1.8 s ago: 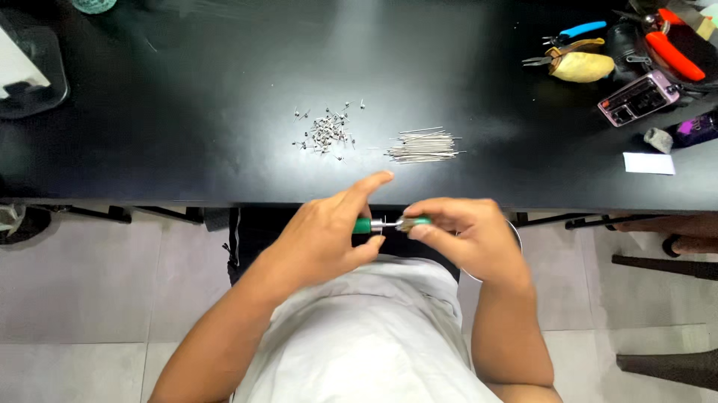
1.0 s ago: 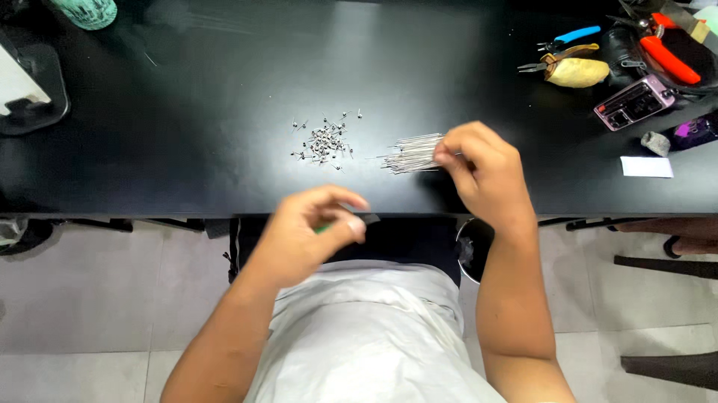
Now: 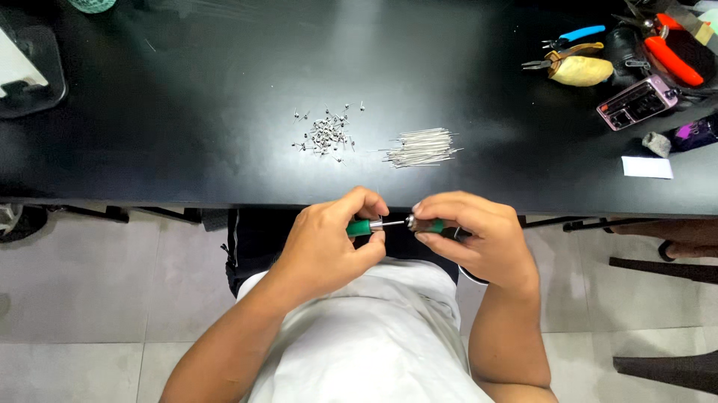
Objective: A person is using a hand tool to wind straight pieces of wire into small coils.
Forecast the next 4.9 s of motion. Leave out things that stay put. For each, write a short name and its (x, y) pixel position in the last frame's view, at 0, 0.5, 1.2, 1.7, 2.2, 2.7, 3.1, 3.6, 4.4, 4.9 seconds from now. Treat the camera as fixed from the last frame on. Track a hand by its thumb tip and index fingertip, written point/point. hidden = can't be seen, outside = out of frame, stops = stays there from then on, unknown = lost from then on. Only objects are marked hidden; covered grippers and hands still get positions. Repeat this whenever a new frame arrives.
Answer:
green-handled mandrel tool with metal pin: (363, 227) (364, 238) (372, 234) (372, 236) (367, 229) (302, 177) (361, 228) (383, 241) (367, 228) (367, 239)
green-handled winding tool with brown metal head: (430, 226) (398, 238) (404, 231) (404, 235) (418, 227) hidden hidden hidden (432, 224) (403, 239)
thin silver wire piece: (379, 215) (388, 232) (385, 233) (382, 239) (385, 225) hidden hidden hidden hidden hidden
thin silver wire piece: hidden hidden hidden hidden hidden hidden (425, 161) (408, 230) (384, 203) (393, 225)
left hand: (379, 238)/(383, 217) (377, 252)/(387, 233) (366, 231)/(389, 220) (363, 234)/(380, 232) (372, 240)/(391, 181) (338, 170)/(318, 138) (386, 228)/(395, 210) (387, 240)/(405, 226) (383, 239)/(388, 220) (383, 247)/(389, 231)
right hand: (422, 231)/(418, 211) (410, 244)/(405, 250) (417, 213)/(416, 251) (408, 234)/(401, 226) (420, 230)/(412, 217) (432, 163)/(431, 154) (434, 143)/(435, 147) (416, 205)/(422, 222) (431, 230)/(425, 210) (411, 244)/(412, 252)

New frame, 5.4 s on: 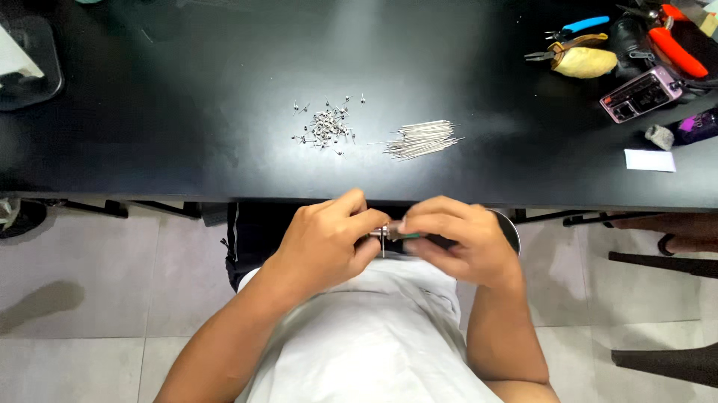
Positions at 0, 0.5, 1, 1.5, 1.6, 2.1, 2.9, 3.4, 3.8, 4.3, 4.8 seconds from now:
green-handled mandrel tool with metal pin: (372, 233) (372, 230) (375, 234) (332, 172) (303, 152) (363, 226) (368, 239) (361, 218) (362, 228) (378, 233) (371, 226)
green-handled winding tool with brown metal head: (405, 233) (406, 230) (408, 236) (488, 158) hidden hidden hidden (432, 215) (404, 225) (410, 233) (402, 226)
thin silver wire piece: (384, 242) (392, 223) (397, 233) hidden hidden hidden hidden hidden hidden hidden hidden
thin silver wire piece: hidden hidden hidden hidden hidden hidden (404, 225) (377, 191) (388, 206) (390, 232) (380, 232)
left hand: (366, 226)/(376, 227) (376, 236)/(399, 217) (372, 231)/(401, 203) (356, 180)/(350, 130) (336, 156)/(318, 122) (384, 225)/(397, 206) (391, 245)/(409, 228) (380, 225)/(384, 206) (379, 234)/(385, 212) (374, 232)/(390, 221) (363, 226)/(376, 224)
right hand: (402, 238)/(397, 227) (405, 232)/(402, 224) (415, 215)/(420, 254) (456, 162)/(456, 133) (451, 152)/(445, 128) (436, 152)/(441, 158) (411, 202)/(411, 209) (423, 224)/(422, 200) (420, 227)/(411, 238) (420, 203)/(425, 251) (403, 230)/(397, 215)

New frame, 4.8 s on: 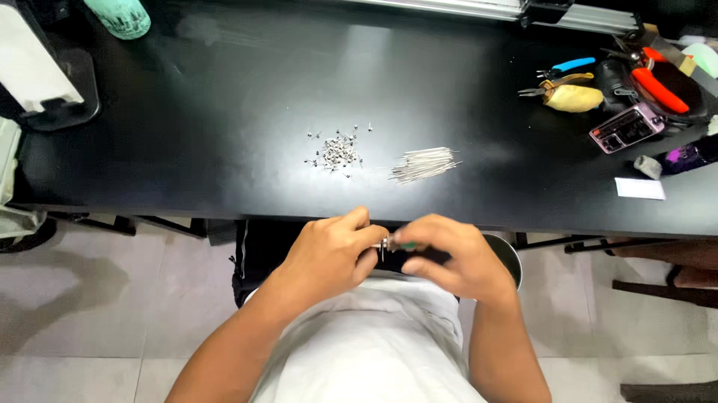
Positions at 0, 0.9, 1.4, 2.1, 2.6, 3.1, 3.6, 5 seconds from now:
green-handled mandrel tool with metal pin: (375, 244) (367, 238) (312, 193) (376, 255) (372, 242) (370, 243) (384, 251) (370, 245)
green-handled winding tool with brown metal head: (404, 244) (414, 236) hidden hidden (442, 217) (416, 239) (413, 250) (418, 242)
thin silver wire piece: (383, 250) (385, 234) hidden hidden hidden hidden hidden hidden
thin silver wire piece: hidden hidden hidden (407, 250) (397, 217) (391, 224) (395, 250) (388, 241)
left hand: (366, 244)/(379, 243) (372, 249)/(389, 196) (342, 183)/(329, 159) (397, 261)/(412, 242) (390, 251)/(398, 232) (387, 247)/(390, 230) (379, 252)/(393, 241) (376, 257)/(393, 200)
right hand: (405, 248)/(399, 234) (414, 240)/(406, 226) (434, 173)/(434, 167) (414, 228)/(416, 233) (434, 231)/(421, 202) (423, 242)/(419, 247) (422, 225)/(431, 267) (418, 247)/(413, 233)

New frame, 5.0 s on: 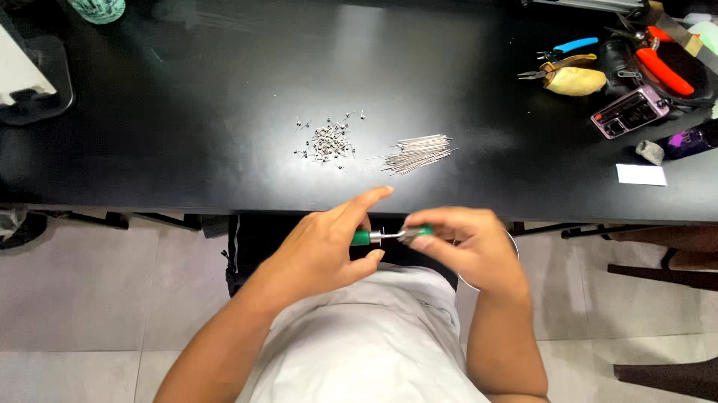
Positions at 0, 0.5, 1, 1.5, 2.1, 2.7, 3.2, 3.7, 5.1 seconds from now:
green-handled mandrel tool with metal pin: (363, 237) (282, 176) (374, 240) (365, 247) (362, 239) (374, 238) (370, 240) (368, 241) (374, 250)
thin silver wire piece: hidden hidden (406, 217) (397, 231) (380, 214) (382, 244) (380, 247) (388, 239) hidden
left hand: (370, 250)/(387, 190) (316, 165)/(298, 142) (379, 245)/(395, 228) (385, 255)/(402, 238) (379, 246)/(381, 225) (366, 239)/(379, 233) (368, 241)/(374, 239) (372, 249)/(395, 222) (391, 256)/(408, 233)
right hand: (414, 239)/(408, 224) (432, 161)/(430, 157) (417, 194)/(422, 202) (405, 225)/(405, 225) (414, 236)/(412, 243) (411, 216)/(417, 248) (398, 257)/(394, 237) (401, 242)/(398, 234) (413, 220)/(416, 223)

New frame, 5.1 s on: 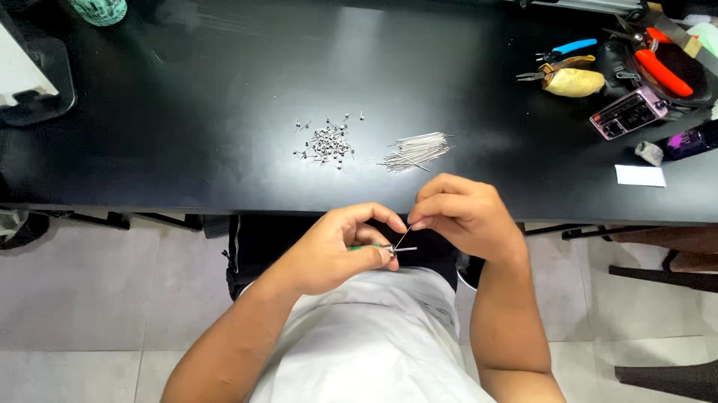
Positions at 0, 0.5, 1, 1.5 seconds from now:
green-handled mandrel tool with metal pin: (370, 249) (361, 234) (362, 243) (376, 244)
green-handled winding tool with brown metal head: hidden (429, 217) (402, 240) (406, 241)
thin silver wire piece: (402, 237) (380, 221) (386, 224) (387, 243)
left hand: (388, 255)/(404, 232) (377, 247)/(393, 227) (377, 249)/(382, 228) (367, 243)/(383, 234)
right hand: (410, 219)/(413, 222) (426, 224)/(413, 193) (410, 246)/(408, 255) (416, 214)/(424, 260)

